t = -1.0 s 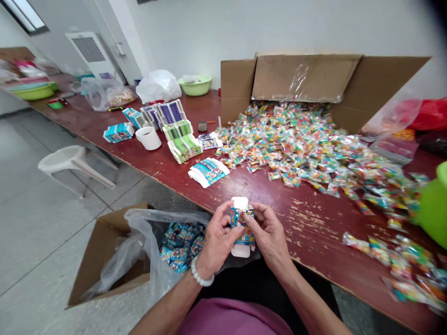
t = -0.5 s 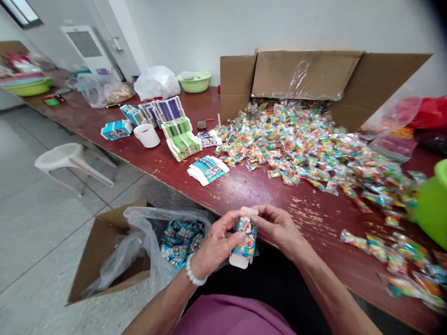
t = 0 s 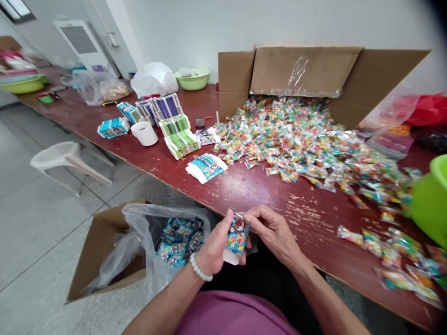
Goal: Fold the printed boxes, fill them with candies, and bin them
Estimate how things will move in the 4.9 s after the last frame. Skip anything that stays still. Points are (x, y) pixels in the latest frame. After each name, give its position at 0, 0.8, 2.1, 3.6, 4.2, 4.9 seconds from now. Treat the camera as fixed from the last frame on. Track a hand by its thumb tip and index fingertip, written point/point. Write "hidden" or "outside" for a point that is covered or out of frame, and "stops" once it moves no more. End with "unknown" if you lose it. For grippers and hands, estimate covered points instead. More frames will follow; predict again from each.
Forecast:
blue printed candy box: (237, 236) (237, 228) (248, 249) (238, 240) (232, 240) (221, 234)
left hand: (232, 210)/(250, 228) (240, 211)/(246, 211) (257, 260)/(260, 234) (243, 217)/(248, 223) (234, 212)/(247, 229) (222, 216)/(226, 217)
right hand: (245, 218)/(244, 223) (249, 203)/(242, 207) (254, 215)/(253, 214) (239, 226)/(244, 226) (237, 222)/(240, 227) (221, 237)/(221, 218)

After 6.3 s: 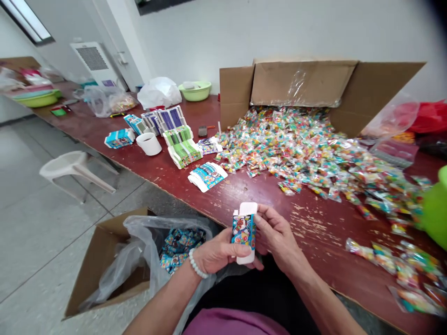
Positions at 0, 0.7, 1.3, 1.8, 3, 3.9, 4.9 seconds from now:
blue printed candy box: (243, 233) (249, 226) (244, 232) (246, 233) (248, 253) (246, 256) (209, 271)
left hand: (255, 253)/(260, 245) (260, 245)/(266, 240) (263, 241)/(259, 236) (253, 234)/(235, 208) (245, 222)/(262, 228) (247, 226)/(258, 225) (212, 281)/(217, 267)
right hand: (252, 214)/(246, 208) (237, 233)/(244, 213) (243, 223)/(238, 216) (255, 224)/(256, 207) (254, 235)/(251, 233) (254, 237)/(251, 241) (274, 217)/(281, 215)

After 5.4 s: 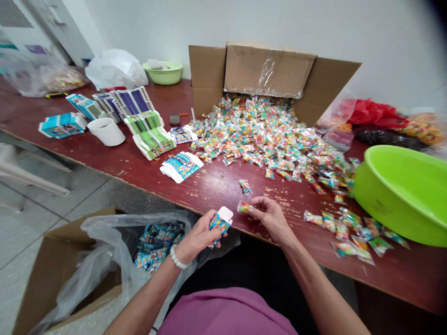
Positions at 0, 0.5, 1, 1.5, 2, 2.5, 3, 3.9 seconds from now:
blue printed candy box: (219, 226) (226, 234) (223, 238) (222, 245) (221, 240) (196, 238) hidden hidden
blue printed candy box: hidden hidden hidden hidden hidden (177, 170) (177, 167) (220, 229)
colorful wrapped candy: (244, 207) (235, 222) hidden hidden hidden hidden hidden hidden
left hand: (224, 233)/(226, 221) (232, 243)/(237, 228) (227, 218)/(232, 222) (221, 211)/(235, 228) (216, 210)/(235, 215) (196, 222)/(204, 219) (187, 172)/(180, 168) (235, 251)/(240, 239)
right hand: (246, 206)/(251, 204) (241, 222)/(238, 217) (236, 220)/(233, 214) (230, 224)/(228, 229) (223, 221)/(225, 226) (224, 225)/(225, 214) (248, 196)/(246, 195) (227, 214)/(220, 205)

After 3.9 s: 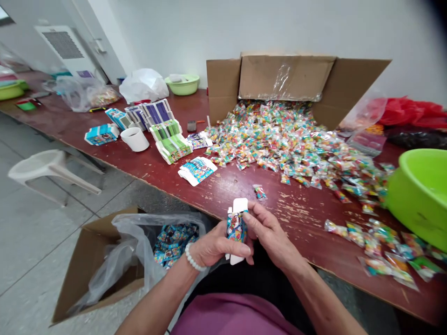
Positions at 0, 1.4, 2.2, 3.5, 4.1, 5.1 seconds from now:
blue printed candy box: (237, 230) (241, 224) (236, 246) (229, 227) (231, 213) (242, 232)
red and blue wrapped candy: (259, 192) (259, 192) (259, 192) (260, 188) (253, 211) (252, 214)
left hand: (251, 253)/(256, 243) (243, 229)/(232, 203) (232, 218)/(249, 233) (235, 223)/(226, 208) (230, 211)/(219, 206) (249, 230)/(250, 223)
right hand: (242, 216)/(236, 208) (249, 216)/(246, 205) (245, 226)/(242, 229) (260, 193)/(264, 193) (253, 215)/(252, 213) (258, 210)/(260, 210)

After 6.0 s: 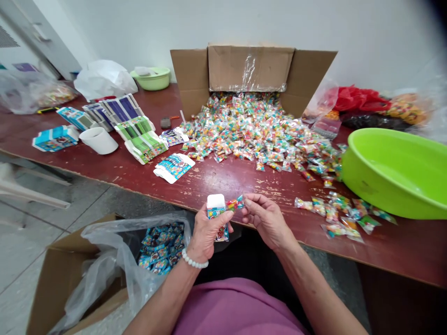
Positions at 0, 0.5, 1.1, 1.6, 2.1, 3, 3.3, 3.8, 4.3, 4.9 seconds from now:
blue printed candy box: (218, 220) (220, 222) (212, 216) (208, 214) (225, 225) (226, 235) (223, 231) (223, 235) (223, 238) (204, 236)
yellow and orange wrapped candy: (261, 166) (261, 166) (261, 166) (260, 165) (241, 203) (237, 215) hidden hidden hidden hidden
left hand: (235, 211)/(224, 205) (239, 215)/(229, 208) (225, 208)/(217, 206) (219, 204)/(214, 203) (240, 227)/(237, 218) (242, 239)/(238, 226) (219, 206)/(233, 214) (221, 204)/(232, 209) (228, 214)/(233, 208) (205, 219)/(213, 212)
right hand: (245, 199)/(244, 199) (243, 201)/(242, 206) (305, 180)/(303, 179) (257, 161)/(254, 162) (242, 198)/(244, 198) (243, 206)/(245, 207) (241, 203)/(240, 210) (228, 214)/(224, 218) (225, 220)/(228, 222) (201, 251)/(206, 224)

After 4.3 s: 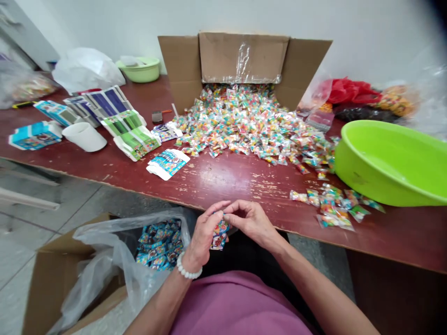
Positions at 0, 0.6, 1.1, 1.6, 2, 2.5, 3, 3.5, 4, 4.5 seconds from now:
blue printed candy box: (220, 234) (201, 232) hidden hidden hidden hidden hidden hidden hidden hidden
blue printed candy box: hidden (158, 167) (159, 166) (162, 163) (162, 163) (199, 224) (212, 208) (212, 211) (212, 219) (202, 226)
left hand: (224, 209)/(228, 203) (201, 215)/(209, 208) (171, 172)/(162, 166) (174, 169)/(165, 168) (172, 169)/(164, 163) (218, 238)/(228, 228) (233, 224)/(230, 222) (219, 211)/(207, 194) (216, 211)/(215, 207) (208, 209)/(209, 200)
right hand: (221, 215)/(224, 217) (198, 248)/(202, 221) (220, 201)/(220, 198) (222, 200)/(220, 198) (220, 201)/(219, 199) (210, 201)/(210, 202) (207, 214)/(208, 205) (220, 201)/(221, 186) (221, 202)/(220, 205) (217, 209)/(220, 208)

